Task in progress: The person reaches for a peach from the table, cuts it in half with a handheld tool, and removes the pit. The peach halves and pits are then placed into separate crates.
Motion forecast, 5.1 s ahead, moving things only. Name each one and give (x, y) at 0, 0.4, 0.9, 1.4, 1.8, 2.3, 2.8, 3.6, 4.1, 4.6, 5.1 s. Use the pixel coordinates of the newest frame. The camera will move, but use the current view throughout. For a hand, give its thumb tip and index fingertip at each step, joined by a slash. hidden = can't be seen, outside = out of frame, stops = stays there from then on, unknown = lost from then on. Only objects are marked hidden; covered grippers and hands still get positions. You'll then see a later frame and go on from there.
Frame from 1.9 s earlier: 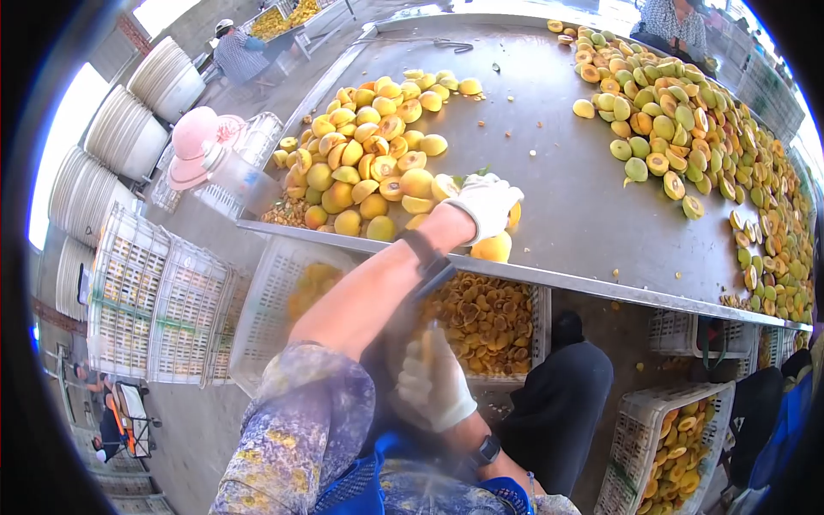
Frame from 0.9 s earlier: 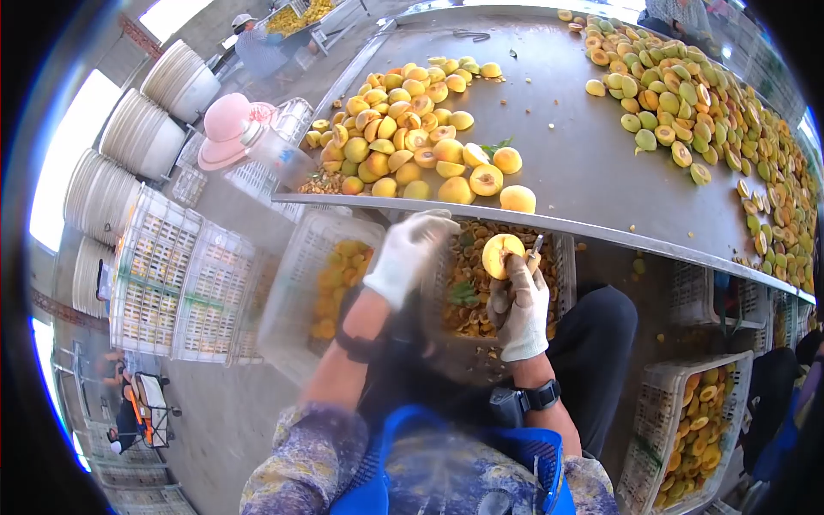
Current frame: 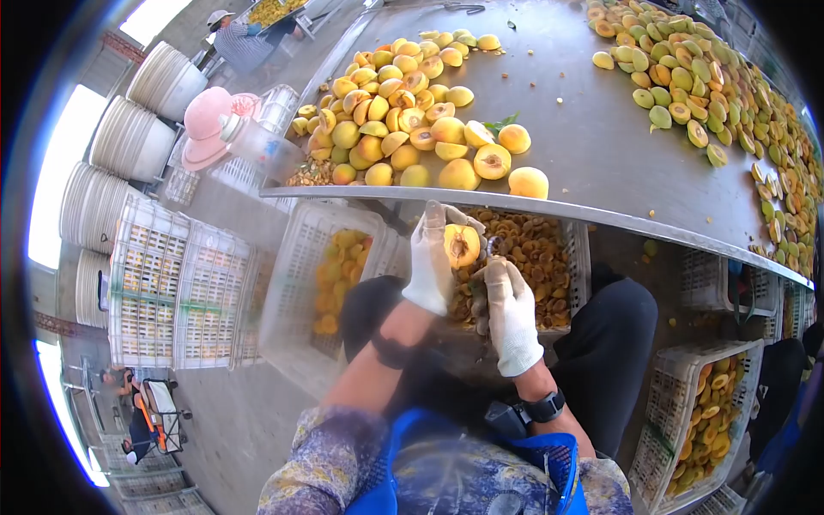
wooden-handled pitting tool: (491, 257) (476, 269) (468, 288) (465, 285) (468, 285) (472, 285) (461, 277) (486, 283) (497, 282) (510, 254) (519, 252)
yellow peach half: (461, 245) (470, 256) (470, 271) (471, 271) (475, 268) (477, 262) (468, 259) hidden hidden hidden hidden
yellow peach half: (458, 176) (458, 176) (458, 176) (458, 176) (458, 176) (458, 176) (458, 176) (468, 167) (447, 186) (482, 252) (488, 258)
left hand: (432, 202)/(459, 223) (449, 215)/(474, 245) (464, 220)/(478, 258) (469, 225)/(478, 255) (473, 228)/(484, 262) (456, 215)/(486, 256) (466, 206)/(475, 245) (479, 176)/(454, 143) (439, 174)/(453, 161) (465, 227)/(500, 222) (493, 234)/(502, 231)
right hand: (486, 266)/(477, 276) (466, 281)/(468, 281) (459, 295)/(456, 300) (465, 286)/(453, 311) (471, 285)/(456, 311) (483, 272)/(473, 315) (471, 275)/(464, 314) (506, 257)/(467, 266) (510, 265)/(484, 289) (511, 257)/(498, 271) (495, 262)/(502, 252)

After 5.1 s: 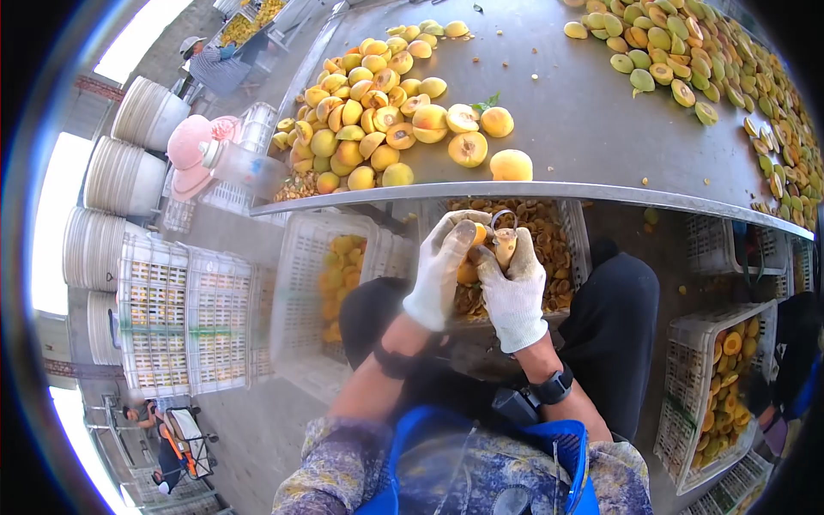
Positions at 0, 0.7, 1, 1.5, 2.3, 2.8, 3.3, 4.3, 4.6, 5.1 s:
wooden-handled pitting tool: (505, 239) (480, 254) (475, 261) (478, 264) (476, 268) (480, 262) (480, 269) (481, 282) (485, 267) (479, 263)
yellow peach half: (471, 250) (470, 245) (468, 250) (480, 244) (482, 247) (485, 240) (489, 244) hidden hidden hidden
large yellow peach half: (511, 166) (511, 166) (511, 166) (511, 166) (511, 166) (511, 166) (511, 166) (511, 166) (522, 159) (442, 232)
left hand: (472, 225)/(484, 220) (460, 220)/(479, 213) (457, 224)/(475, 219) (473, 220)/(482, 216) (465, 212)/(483, 223) (467, 203)/(488, 219) (471, 212)/(489, 225) (468, 164)/(463, 149) (534, 166)/(532, 149) (417, 198)/(453, 203)
right hand: (480, 253)/(487, 242) (472, 263)/(470, 259) (468, 267)/(458, 267) (464, 287)/(457, 278) (473, 270)/(460, 283) (475, 263)/(464, 275) (478, 268)/(473, 302) (487, 270)/(473, 293) (490, 263)/(473, 291) (476, 278)/(469, 286)

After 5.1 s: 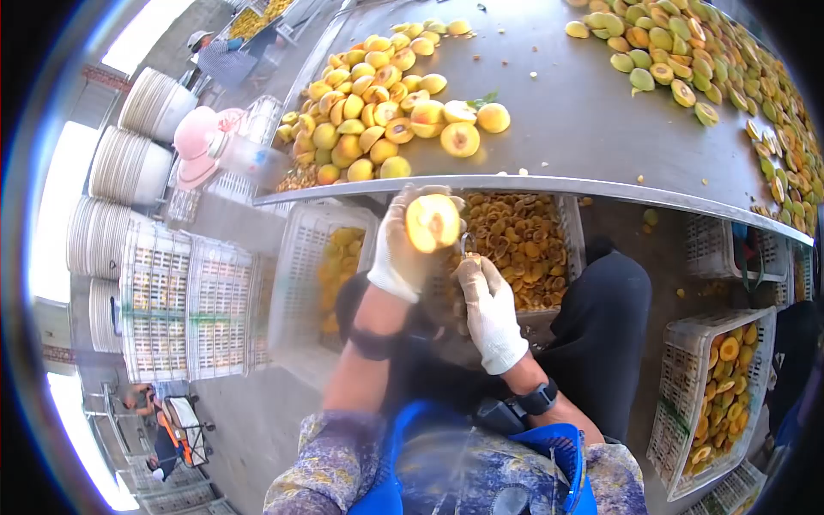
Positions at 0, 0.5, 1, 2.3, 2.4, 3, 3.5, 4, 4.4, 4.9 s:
wooden-handled pitting tool: (466, 252) (454, 257) (450, 262) hidden hidden hidden (431, 290) (490, 274) (476, 264) (467, 260)
large yellow peach half: (433, 223) (440, 245) (443, 250) (461, 242) (461, 243) (473, 239) (412, 247) (344, 214) hidden hidden
left hand: (409, 188)/(444, 194) (423, 206)/(457, 219) (424, 203)/(461, 232) (446, 214)/(461, 217) (448, 212)/(466, 222) (467, 207)/(478, 218) (386, 208)/(414, 224) (336, 178)/(353, 184) (388, 134)/(389, 114) (432, 145)/(441, 129)
right hand: (463, 267)/(457, 276) (447, 270)/(447, 269) (443, 278)/(438, 282) (452, 268)/(444, 275) (453, 268)/(439, 277) (462, 256)/(458, 296) (418, 282)/(421, 320) (504, 255)/(496, 296) (487, 248)/(447, 253) (494, 252)/(461, 271)

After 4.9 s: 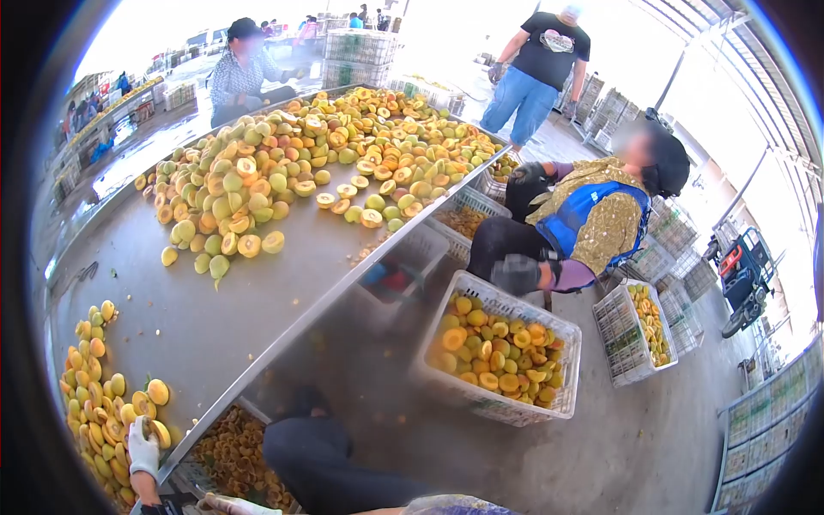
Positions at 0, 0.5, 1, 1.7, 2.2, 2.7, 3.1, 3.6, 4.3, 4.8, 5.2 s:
wooden-handled pitting tool: (215, 504) (214, 503) (209, 500) (203, 494) (204, 495) (220, 503) (215, 497) hidden hidden hidden outside
peach half with reddish center: (158, 434) (158, 440) (170, 494) (177, 502) (182, 497) (199, 500) (196, 496) (198, 494) (200, 493) (197, 497) (178, 503)
left hand: (149, 437)/(144, 421) (160, 442)/(149, 428) (165, 486)/(168, 474) (164, 484)/(173, 477) (173, 487)/(183, 483) (174, 479)/(190, 486) (169, 473)/(191, 480) (173, 477)/(191, 484) (178, 480)/(194, 486) (171, 481)/(192, 488) (156, 476)/(180, 481)
right hand: (205, 495)/outside (208, 506)/(198, 492) (218, 492)/(220, 505) (204, 502)/(210, 505) (207, 505)/(213, 511) (212, 507)/(211, 510) (210, 501)/(208, 508) (208, 506)/outside (209, 500)/outside (206, 502)/outside (218, 509)/outside

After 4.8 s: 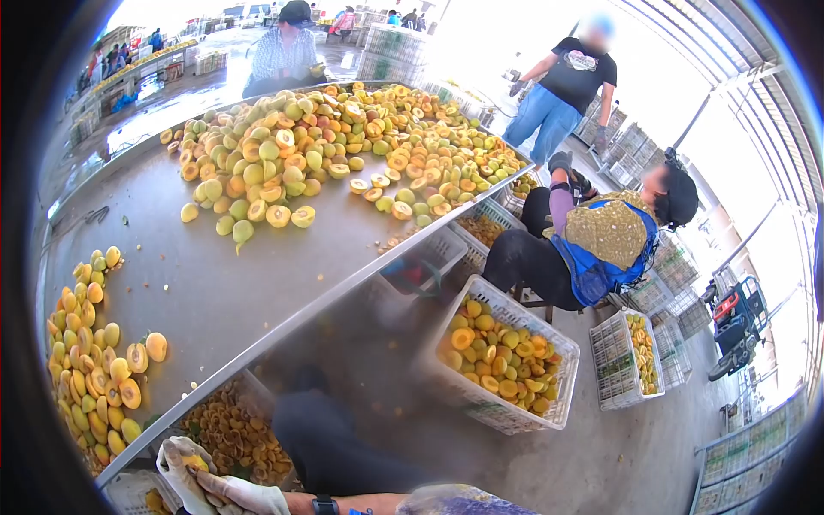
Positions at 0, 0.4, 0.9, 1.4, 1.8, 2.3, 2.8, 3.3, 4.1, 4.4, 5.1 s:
wooden-handled pitting tool: hidden (221, 499) (215, 481) (194, 451) (198, 462) (203, 468) (205, 475) (204, 488) (212, 473) (209, 481) (194, 444)
yellow peach half: (130, 393) (130, 393) (130, 393) (156, 434) (183, 458) (184, 464) (189, 467) (185, 470) hidden hidden hidden
peach half with pit: (113, 385) (113, 385) (113, 385) (113, 385) (113, 385) (113, 385) (113, 385) (113, 385) (113, 385) (113, 385) (200, 457)
left hand: (163, 443)/(186, 454) (148, 435)/(176, 444) (123, 403)/(113, 396) (156, 423)/(150, 413) (160, 441)/(173, 435) (161, 446)/(179, 446) (164, 441)/(184, 451) (156, 449)/(182, 458) unknown
right hand: (200, 471)/(219, 502) (215, 480)/(229, 511) (210, 467)/(218, 489) (199, 466)/(204, 477) (199, 476)/(198, 471) (207, 487)/(201, 478) (206, 489)/(214, 498) (196, 481)/(214, 502) (210, 457)/(214, 481) (202, 459)/(205, 481) (191, 451)/(189, 461)

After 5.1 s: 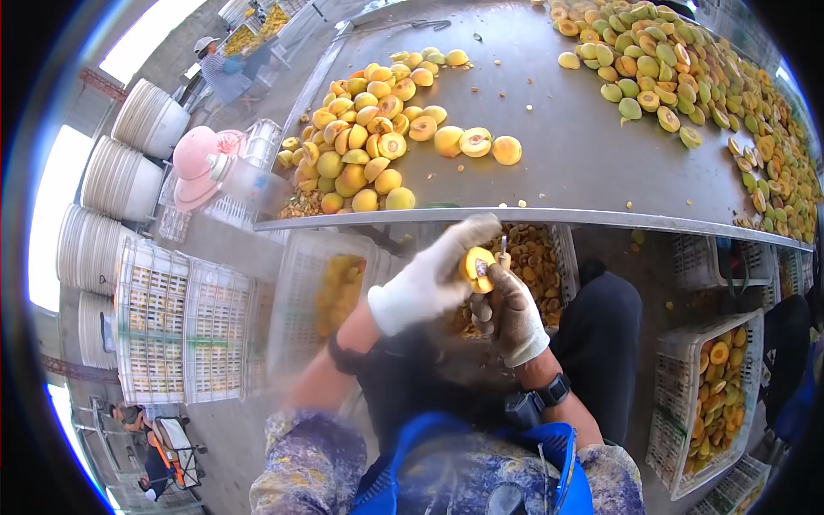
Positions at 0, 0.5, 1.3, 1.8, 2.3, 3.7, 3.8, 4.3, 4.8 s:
wooden-handled pitting tool: (503, 256) (478, 273) (470, 281) (464, 286) (469, 311) (496, 269) (502, 269) (471, 266) (473, 272)
peach half with pit: (479, 269) (463, 260) (471, 271) (468, 276) (476, 284) hidden hidden hidden hidden
yellow peach half: (422, 127) (422, 127) (422, 127) (422, 127) (422, 127) (463, 276) (466, 279) (460, 255) (472, 262)
left hand: (478, 285)/(494, 225) (443, 222)/(470, 242) (456, 236)/(474, 258) (458, 241)/(475, 267) (477, 246)/(482, 277) (471, 289)/(469, 255) (464, 270)/(464, 245) (449, 229)/(473, 231) (469, 232)/(477, 241)
right hand: (496, 260)/(477, 267) (475, 276)/(464, 285) (463, 291)/(459, 289) (470, 290)/(449, 314) (479, 287)/(473, 331) (491, 268)/(472, 274) (493, 272)/(479, 272) (472, 285)/(461, 293) (469, 279)/(463, 283)

